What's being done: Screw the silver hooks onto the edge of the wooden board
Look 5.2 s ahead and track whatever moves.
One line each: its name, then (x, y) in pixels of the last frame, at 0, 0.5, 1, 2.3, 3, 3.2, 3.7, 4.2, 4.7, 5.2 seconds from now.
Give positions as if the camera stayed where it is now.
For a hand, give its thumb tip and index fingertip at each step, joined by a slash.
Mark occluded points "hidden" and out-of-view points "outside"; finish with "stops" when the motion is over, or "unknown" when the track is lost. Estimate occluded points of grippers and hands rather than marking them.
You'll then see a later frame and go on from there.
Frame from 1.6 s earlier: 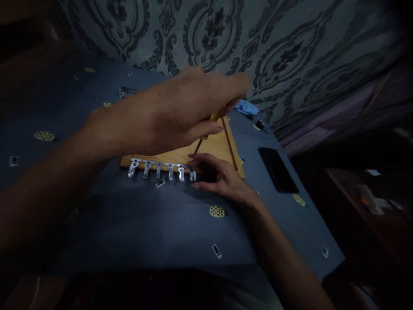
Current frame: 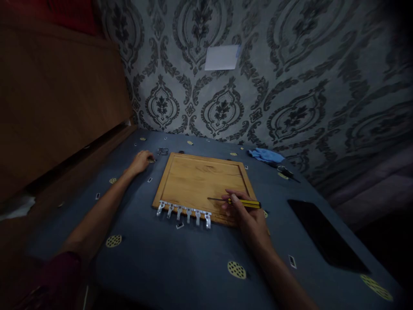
yellow and black screwdriver: (235, 201) (236, 202) (236, 201) (235, 201) (236, 202) (234, 203) (231, 209) (230, 249) (234, 248) (231, 228)
silver hook: hidden hidden hidden (184, 182) (188, 186) (188, 186) (188, 185) (211, 215) (217, 225) (219, 222)
left hand: (156, 159)/(155, 154) (160, 154)/(158, 149) (161, 153)/(158, 149) (182, 178)/(178, 178) (186, 187)/(190, 184) (186, 186)/(187, 183) (186, 186)/(183, 182) (212, 213)/(212, 211) (222, 218)/(223, 217) (223, 209)/(223, 211)
right hand: (230, 194)/(225, 191) (232, 194)/(226, 195) (231, 194)/(226, 196) (229, 195)/(223, 198) (225, 198)/(221, 196) (223, 200)/(222, 199) (219, 205)/(214, 195) (217, 226)/(211, 226) (221, 235)/(218, 234) (207, 227)/(218, 235)

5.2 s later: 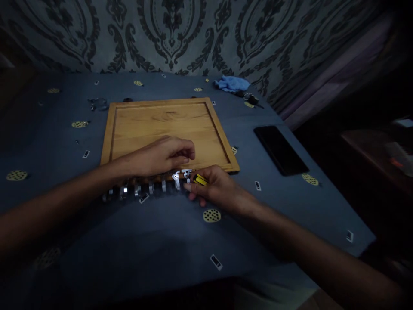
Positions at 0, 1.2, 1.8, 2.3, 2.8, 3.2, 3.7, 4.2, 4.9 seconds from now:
yellow and black screwdriver: (201, 180) (221, 181) (207, 202) (207, 202) (208, 203) (208, 202) (207, 203) (207, 203) (211, 200)
left hand: (190, 162)/(191, 165) (188, 189)/(184, 176) stops
right hand: (175, 189)/(189, 192) (204, 174)/(194, 173) (205, 187)/(187, 182) (205, 188)/(188, 183) (206, 189)/(187, 182) (203, 186)/(187, 182) (205, 187)/(186, 183) (202, 189)/(184, 182) (213, 188)/(190, 173)

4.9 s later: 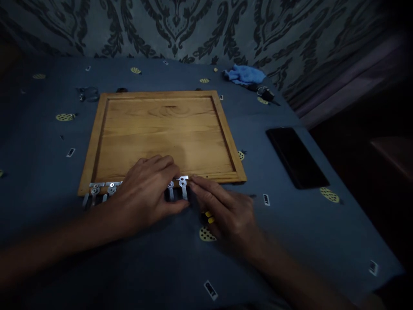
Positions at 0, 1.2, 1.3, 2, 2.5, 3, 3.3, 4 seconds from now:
right hand: (213, 201)/(186, 183) (203, 199)/(184, 192) (204, 199)/(184, 193) (205, 201)/(182, 193) (204, 200)/(184, 193) (206, 201)/(183, 193) (203, 201)/(182, 192) (203, 199)/(183, 194)

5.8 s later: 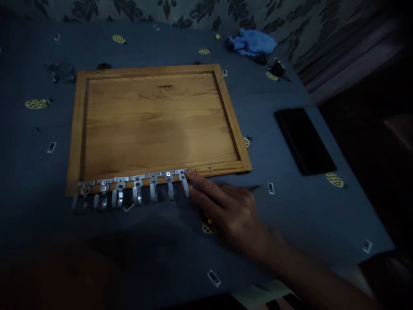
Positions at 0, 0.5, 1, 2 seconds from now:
yellow and black screwdriver: (210, 221) (210, 219) (205, 208) (205, 207)
right hand: (206, 194)/(185, 187) (205, 196)/(184, 187) (204, 194)/(179, 181) (204, 194)/(180, 183)

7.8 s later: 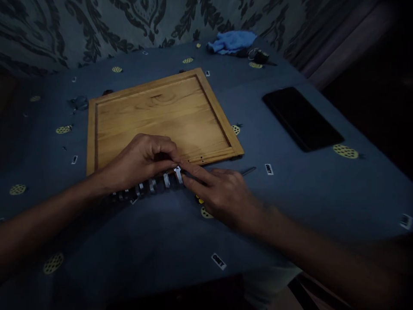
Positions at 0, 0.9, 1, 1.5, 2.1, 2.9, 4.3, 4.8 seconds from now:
yellow and black screwdriver: (202, 200) (203, 199) (203, 199) (204, 200) (244, 147) (189, 156) (161, 118) (172, 131)
left hand: (178, 163)/(179, 167) (182, 190)/(172, 169) (182, 189)/(173, 169) (180, 181)/(175, 170) (181, 183)/(172, 172) (184, 183)/(174, 171) (182, 183)/(175, 169) (182, 183)/(175, 167)

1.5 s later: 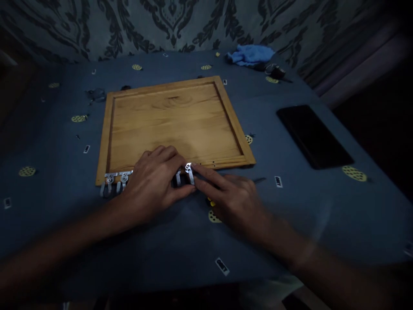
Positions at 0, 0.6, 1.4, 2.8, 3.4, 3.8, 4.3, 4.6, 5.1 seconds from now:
yellow and black screwdriver: (213, 203) (278, 156) (221, 158) (201, 119) (203, 132) (204, 129) (204, 128) (204, 129) (210, 127)

